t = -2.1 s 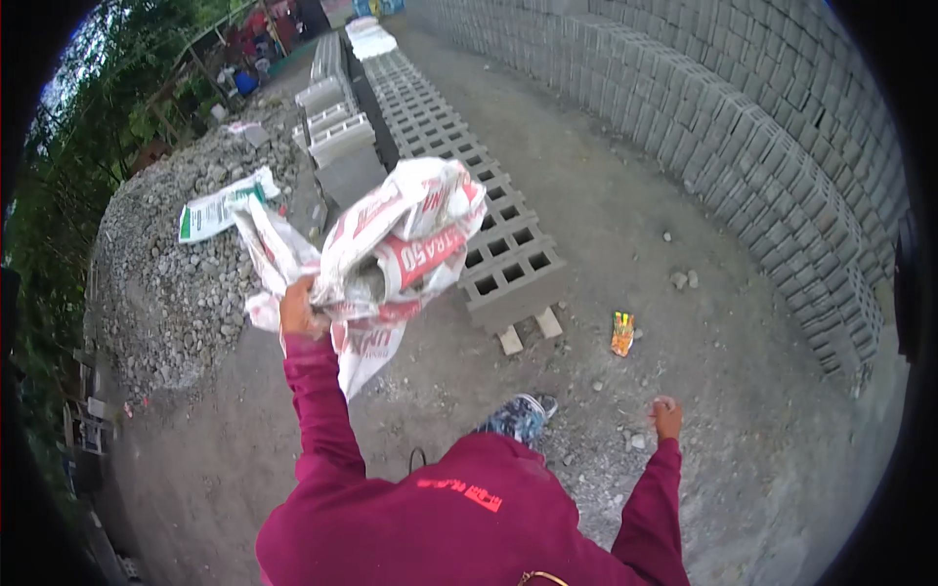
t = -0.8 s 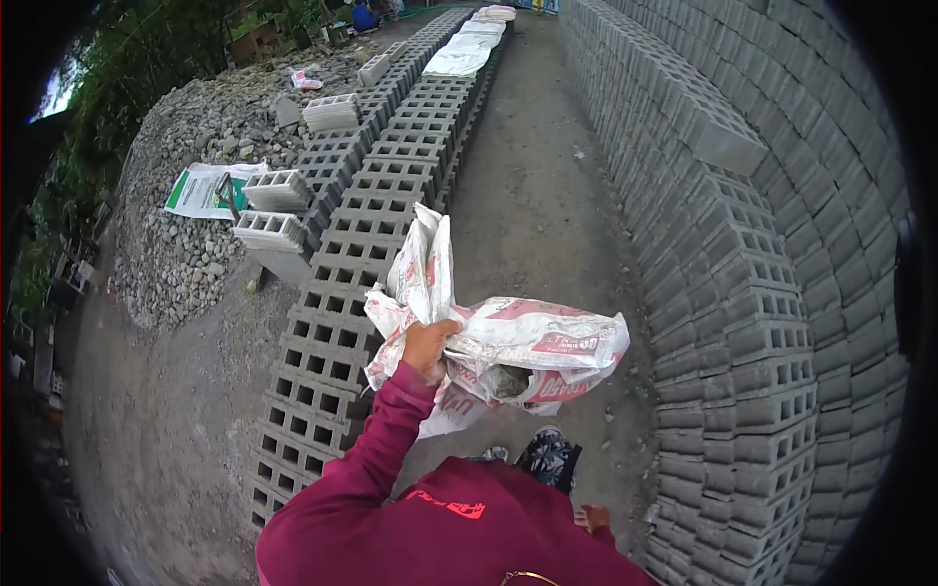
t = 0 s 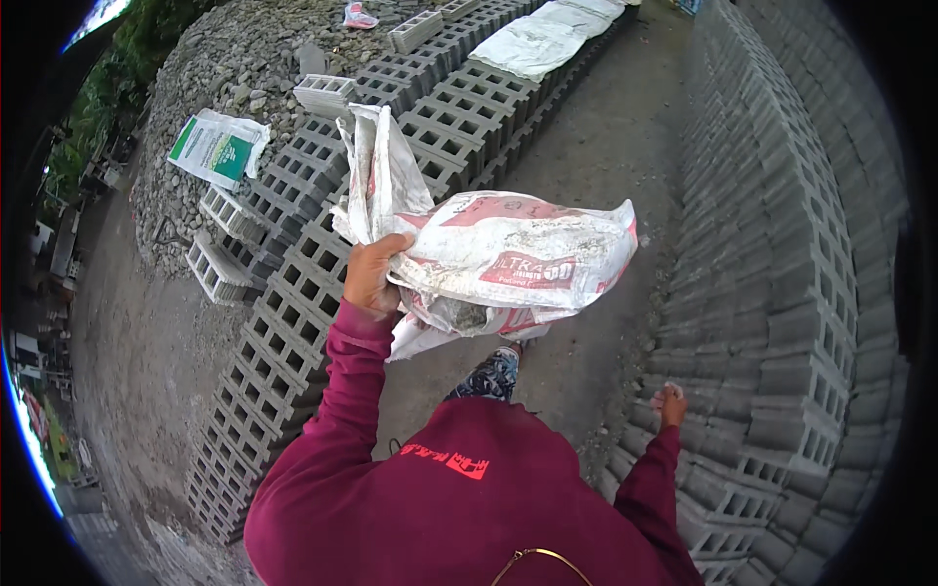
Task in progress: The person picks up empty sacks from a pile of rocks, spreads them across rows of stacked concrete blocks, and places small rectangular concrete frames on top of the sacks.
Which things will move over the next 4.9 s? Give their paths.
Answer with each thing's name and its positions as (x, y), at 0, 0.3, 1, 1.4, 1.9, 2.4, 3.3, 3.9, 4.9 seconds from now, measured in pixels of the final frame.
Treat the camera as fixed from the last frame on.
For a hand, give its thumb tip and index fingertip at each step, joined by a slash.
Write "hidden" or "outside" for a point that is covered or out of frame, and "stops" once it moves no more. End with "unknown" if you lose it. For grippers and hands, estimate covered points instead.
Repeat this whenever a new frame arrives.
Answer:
bundle of empty cement sacks: (476, 256) (416, 129) (406, 168) (417, 150) stops
white and red cement sack: hidden hidden (402, 154) (418, 149) (434, 96) outside outside outside outside
left hand: (410, 237)/(419, 232) (351, 132)/(356, 126) (433, 190)/(431, 199) (466, 146)/(477, 169) (422, 63)/(414, 80) outside outside outside outside
right hand: (666, 392)/(663, 391) (654, 364)/(649, 368) (663, 92)/(663, 96) (652, 101)/(653, 106) (648, 90)/(648, 94) (613, 32)/(611, 41) outside outside (646, 19)/(645, 22)

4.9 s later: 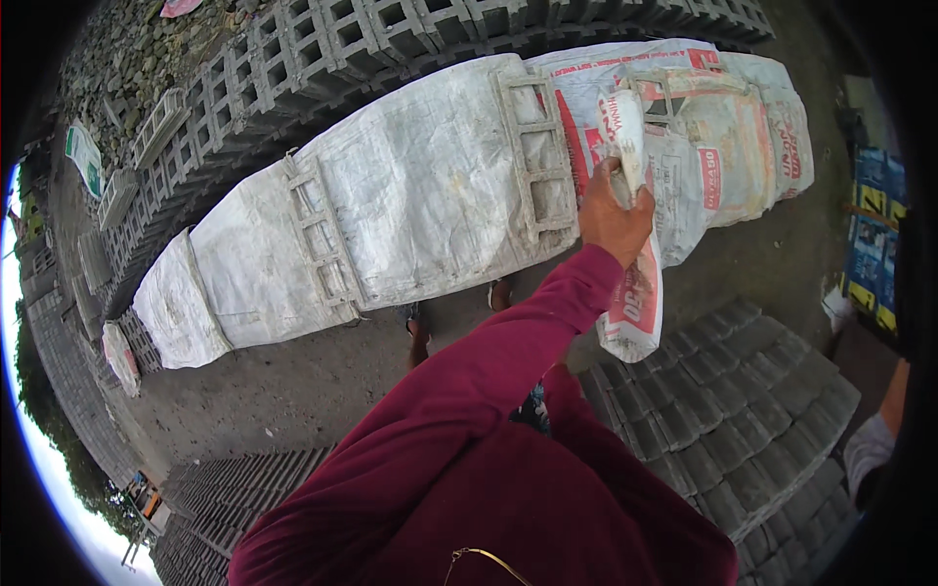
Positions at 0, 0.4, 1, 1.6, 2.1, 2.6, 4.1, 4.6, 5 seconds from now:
white and red cement sack: (645, 220) (645, 211) (606, 201) (588, 201) (590, 204) (567, 200) stops
ladder-shaped concrete frame: (539, 158) (540, 134) (520, 351) (656, 363) (624, 198) (542, 164) hidden hidden hidden
ladder-shaped concrete frame: (322, 237) (322, 237) (322, 237) (322, 237) (322, 237) (322, 237) (294, 259) (221, 383) (230, 435)
left hand: (641, 190)/(616, 160) (617, 173)/(602, 151) (509, 176)/(509, 164) (466, 192)/(461, 185) (470, 190)/(466, 185) (453, 215)/(441, 208) (210, 399)/(213, 399) (156, 393)/(161, 393) (141, 363)/(148, 369)
right hand: (556, 308)/(549, 304) (518, 201)/(534, 192) (551, 418)/(559, 408) (641, 399)/(630, 406) (608, 264)/(614, 264) (527, 235)/(535, 211) (333, 280)/(344, 282) (225, 366)/(226, 369) (257, 467)/(259, 469)

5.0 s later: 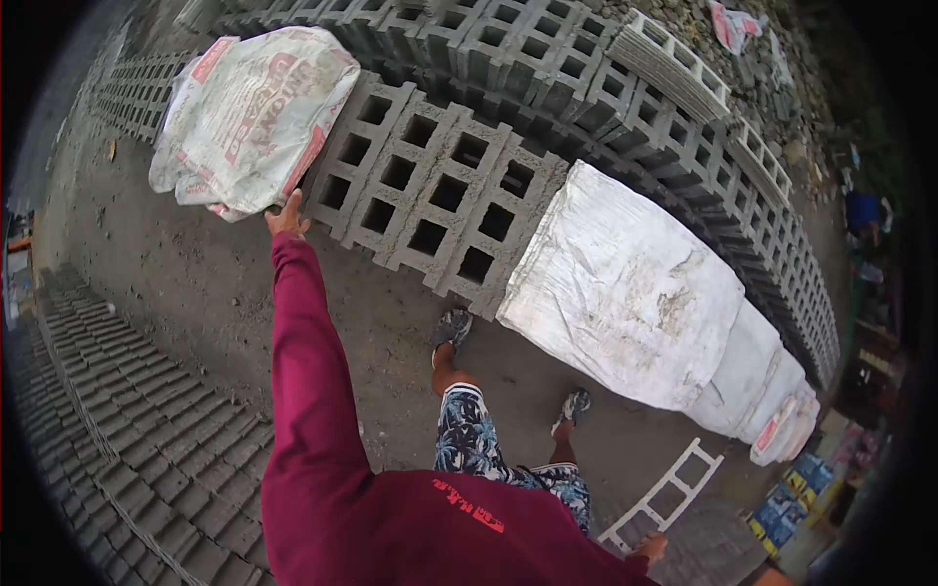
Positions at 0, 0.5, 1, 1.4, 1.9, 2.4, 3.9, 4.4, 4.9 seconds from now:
white and red cement sack: (256, 117) (299, 93) (825, 352) (800, 499) (819, 491) (763, 413) (756, 406) stops
ladder-shaped concrete frame: (663, 501) (589, 553) (561, 555) (605, 555) (651, 560) (701, 527) (774, 425) (761, 401) (763, 405)
left hand: (300, 195)/(275, 208) (278, 90)/(245, 99) unknown
right hand: (663, 534)/(657, 536) (557, 582)/(554, 583) (533, 567)/(525, 565) (572, 567)/(569, 564) (625, 569)/(622, 568) (675, 547)/(672, 547) (759, 438)/(752, 443) (744, 419)/(741, 420) (762, 423)/(767, 421)

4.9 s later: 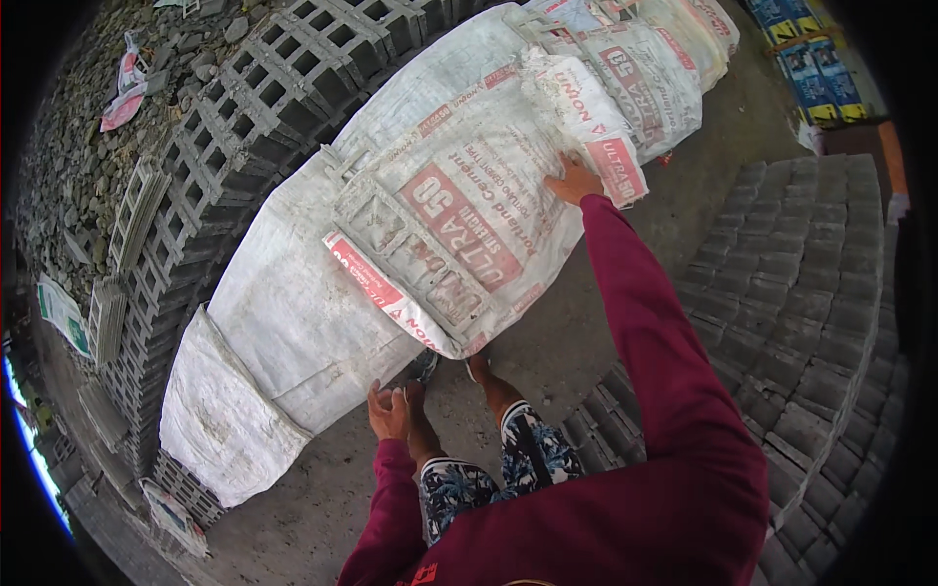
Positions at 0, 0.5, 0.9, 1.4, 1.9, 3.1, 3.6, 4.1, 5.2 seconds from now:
white and red cement sack: (476, 205) (485, 192) (496, 171) stops
white sack with blue panel: (174, 513) (174, 513) (174, 513) (174, 513) (174, 513) (174, 513) (174, 513) (175, 516) (95, 427)
ladder-shaped concrete frame: (596, 87) (596, 87) (582, 80) (626, 80) (563, 114) hidden hidden hidden hidden
left hand: (394, 393)/(374, 382) (407, 378)/(397, 368) (569, 185)/(558, 166) (594, 147)/(579, 134) (507, 147)/(513, 150) (427, 555)/(429, 551) (261, 563)/(265, 557) (191, 525)/(200, 516) unknown
right hand: (549, 175)/(561, 150) (599, 164)/(608, 143) (615, 122)/(624, 115) (648, 89)/(653, 90) (595, 134)/(605, 140) (361, 467)/(366, 460) (247, 506)/(251, 500) (329, 576)/(334, 574) (369, 527)/(369, 522)

